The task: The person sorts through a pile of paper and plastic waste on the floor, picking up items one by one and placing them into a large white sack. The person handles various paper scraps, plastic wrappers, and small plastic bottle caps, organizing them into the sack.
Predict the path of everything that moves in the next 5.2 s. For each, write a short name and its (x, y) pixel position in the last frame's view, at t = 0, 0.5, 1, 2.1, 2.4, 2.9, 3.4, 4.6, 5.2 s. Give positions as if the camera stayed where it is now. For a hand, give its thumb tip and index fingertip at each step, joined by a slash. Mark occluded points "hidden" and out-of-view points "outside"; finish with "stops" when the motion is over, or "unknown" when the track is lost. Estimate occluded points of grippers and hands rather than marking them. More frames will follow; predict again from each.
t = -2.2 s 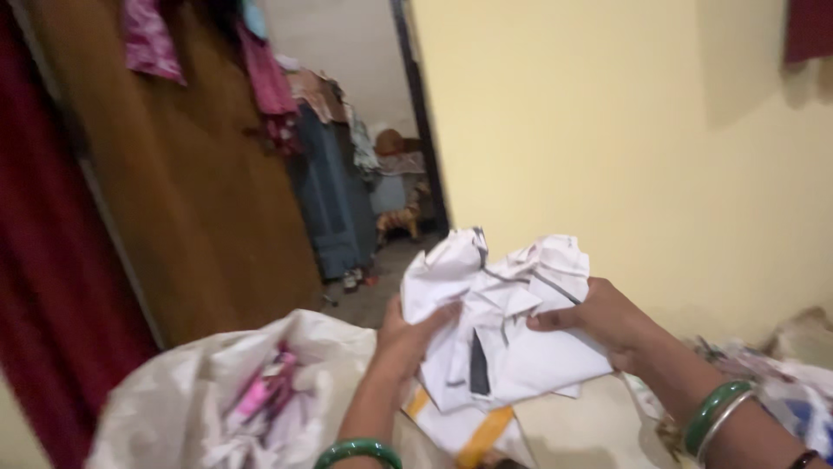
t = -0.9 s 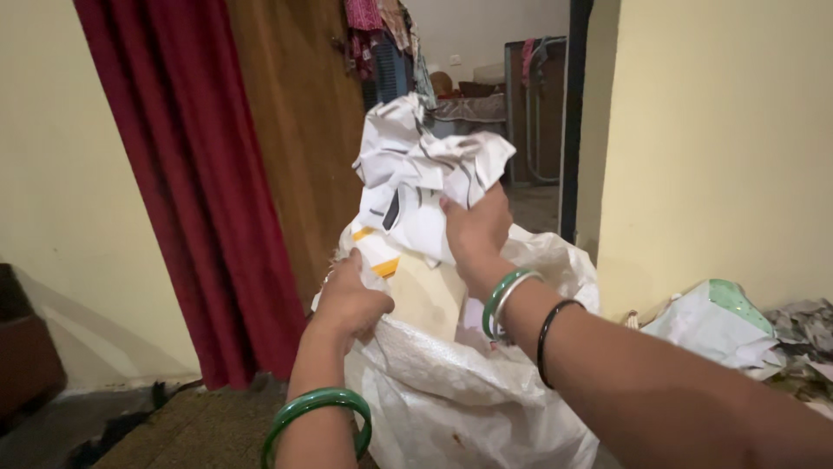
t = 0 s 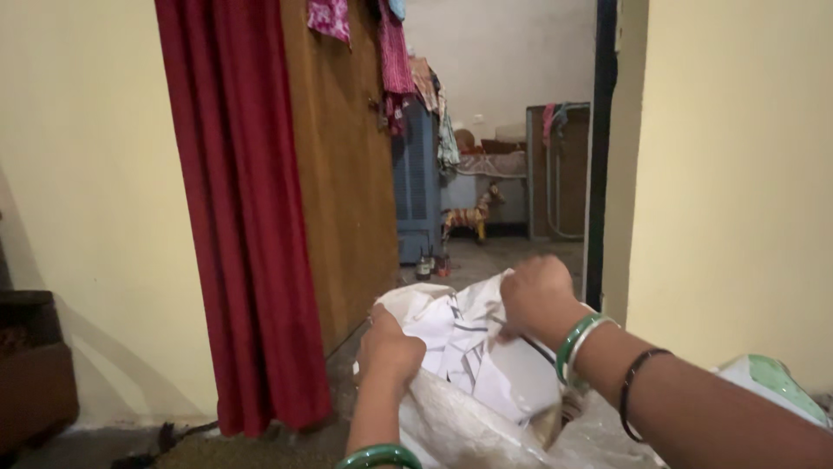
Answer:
large white woven sack: (475, 410) (498, 384) (496, 391) (487, 411) (485, 397) (401, 376) stops
bundle of white papers with black and yellow marks: (469, 354) (457, 377) (459, 383) (518, 399) (519, 405) (493, 398) stops
left hand: (404, 347)/(376, 304) (407, 336)/(394, 284) (406, 356)/(386, 306) outside/(506, 355) (534, 457)/(511, 361) (559, 316)/(539, 297) (774, 362)/(705, 320) outside/(755, 398) (768, 371)/(733, 380)
right hand: (502, 350)/(522, 296) (450, 398)/(458, 343) (476, 463)/(449, 404) (603, 430)/(577, 370) (642, 419)/(641, 396) (647, 337)/(637, 338) outside outside outside/(777, 357)

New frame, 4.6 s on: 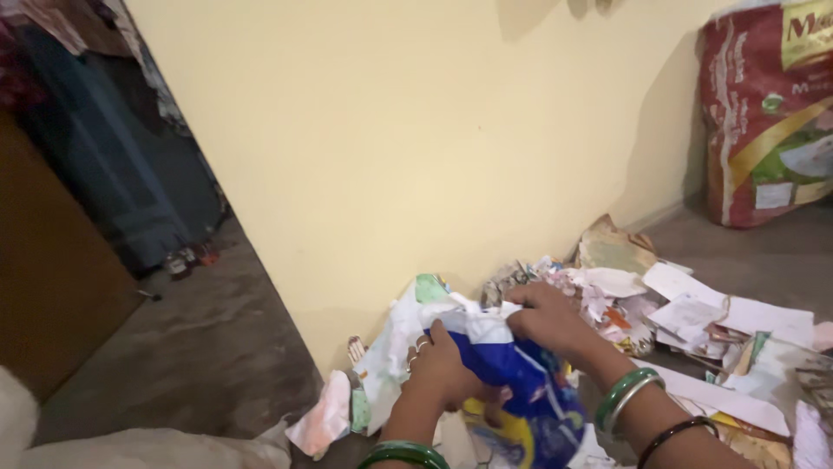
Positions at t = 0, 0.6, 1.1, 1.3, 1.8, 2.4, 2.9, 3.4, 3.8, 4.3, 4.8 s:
large white woven sack: (130, 452) (130, 452) (130, 452) (130, 452) (266, 357) (169, 394) (197, 468) stops
blue and yellow plastic packet: (518, 391) (361, 410) outside outside outside outside outside outside outside outside hidden
left hand: (499, 400)/(427, 321) (346, 336)/(334, 351) (10, 318)/(61, 327) outside outside outside outside outside (89, 303)/(76, 289) (369, 305)/(318, 299) (468, 348)/(422, 346)
right hand: (515, 323)/(513, 317) (356, 396)/(346, 319) (99, 388)/(141, 304) outside/(27, 286) outside outside outside outside (195, 297)/(240, 258) (453, 315)/(479, 297) (538, 372)/(543, 349)

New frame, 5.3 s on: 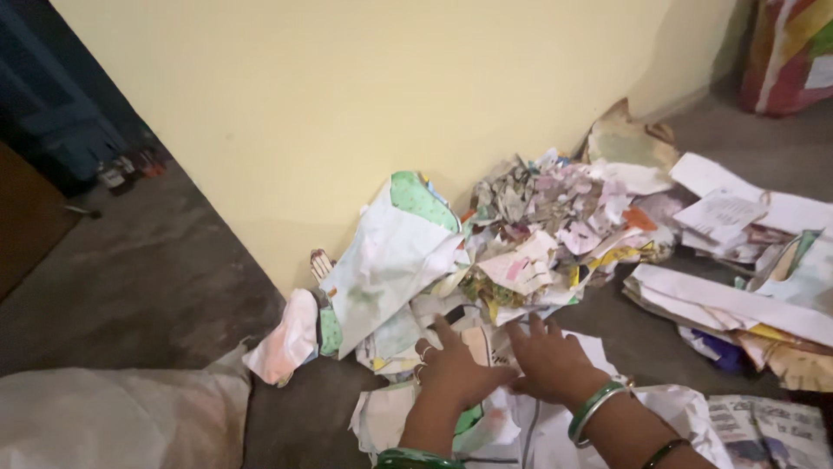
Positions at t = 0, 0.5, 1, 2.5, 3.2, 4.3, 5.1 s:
bundle of papers with green and orange drawings: (488, 397) (485, 391) (453, 396) (450, 428) (417, 413) (310, 361) (266, 322)
left hand: (515, 373)/(426, 318) (457, 370)/(412, 356) (458, 349)/(380, 361) (414, 433)/(411, 439) (374, 371)/(383, 367) (269, 358)/(320, 307) (248, 348)/(228, 277)
right hand: (519, 391)/(515, 324) (529, 364)/(534, 347) (455, 329)/(466, 320) (477, 381)/(480, 379) (457, 364)/(442, 354) (411, 262)/(377, 256) (373, 245)/(359, 256)

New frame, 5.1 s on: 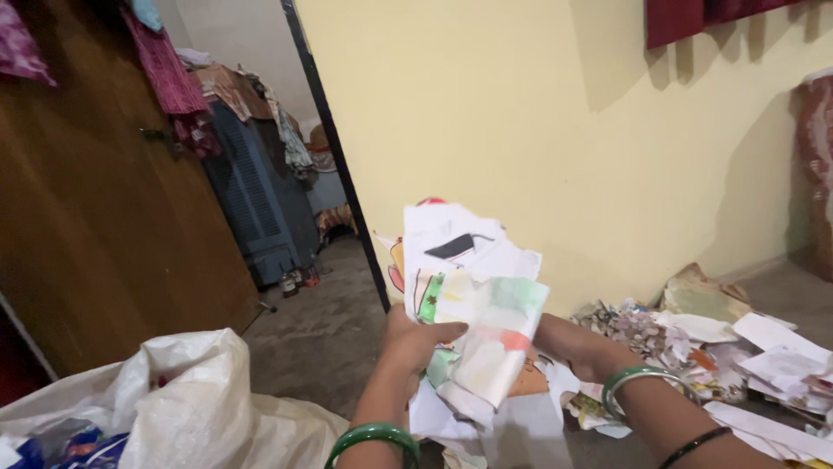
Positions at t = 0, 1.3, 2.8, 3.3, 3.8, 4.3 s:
large white woven sack: (169, 417) (213, 419) (184, 424) (189, 426) (218, 405) (194, 397)
bundle of papers with green and orange drawings: (475, 319) outside (18, 360) (81, 347) (34, 367) (57, 377)
left hand: (464, 330)/(451, 308) (137, 320)/(141, 321) (64, 353)/(75, 326) (72, 369)/(80, 325) (118, 364)/(110, 313) (87, 361)/(68, 309)
right hand: (506, 309)/(491, 321) (153, 291)/(179, 258) (222, 352)/(218, 339) (256, 356)/(257, 343) (154, 357)/(162, 303) (195, 412)/(184, 378)

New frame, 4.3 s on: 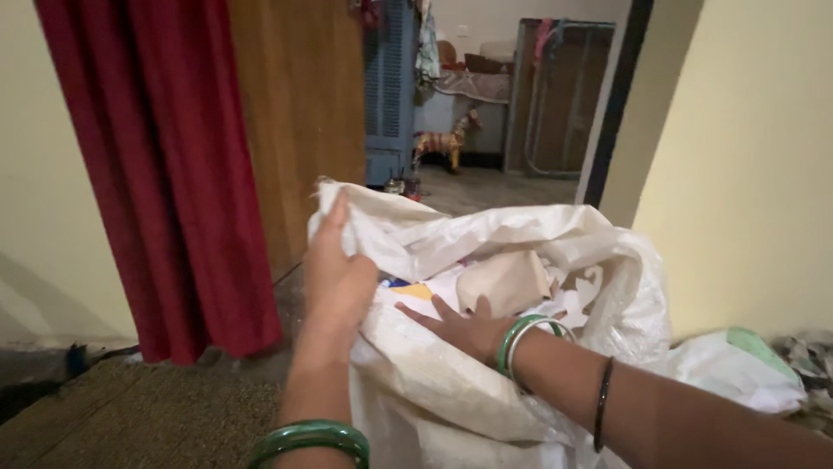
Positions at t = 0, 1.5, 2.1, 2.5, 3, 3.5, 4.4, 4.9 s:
large white woven sack: (488, 345) (456, 323) (512, 334) outside stops
bundle of papers with green and orange drawings: (462, 293) (605, 304) (605, 304) (605, 304) (605, 304) (605, 304) hidden hidden
left hand: (358, 264)/(340, 195) (441, 338)/(418, 272) (590, 346)/(489, 293) (598, 342)/(495, 321) outside/(722, 211) outside outside outside
right hand: (426, 352)/(396, 306) (570, 404)/(511, 362) (616, 271)/(611, 272) (604, 306)/(567, 301) (755, 264)/(719, 246) outside outside outside

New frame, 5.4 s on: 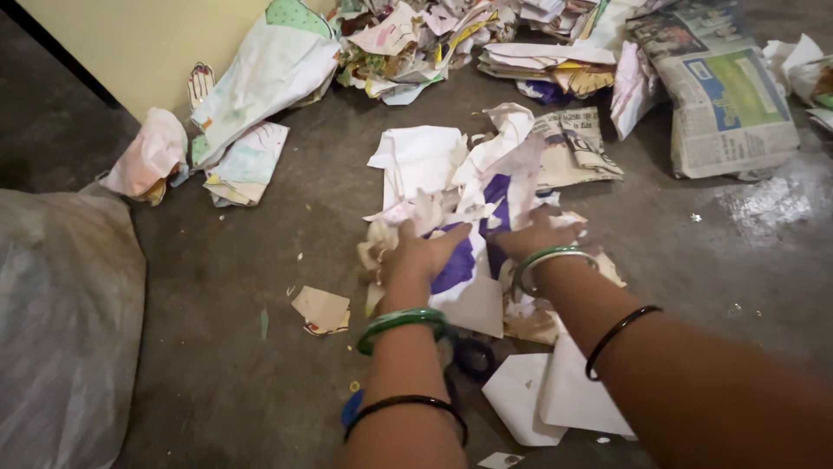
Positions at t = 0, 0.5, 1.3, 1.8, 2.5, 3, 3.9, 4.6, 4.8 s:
bunch of white and purple paper scraps: (469, 248) (466, 253) (459, 274) (426, 355) (384, 263) (440, 297) (446, 358) (414, 315) (413, 321)
left hand: (468, 232)/(404, 222) (475, 224)/(420, 209) (425, 192)/(418, 174) (423, 214)/(371, 214) (376, 101)/(245, 94) (453, 235)/(418, 163) (446, 318)/(397, 302) (410, 297)/(365, 288) (407, 304)/(376, 295)
right hand: (490, 235)/(542, 212) (488, 216)/(478, 229) (434, 143)/(439, 199) (414, 122)/(432, 95) (384, 308)/(346, 224) (461, 248)/(452, 252) (588, 451)/(494, 332) (493, 333)/(491, 263) (491, 369)/(483, 264)

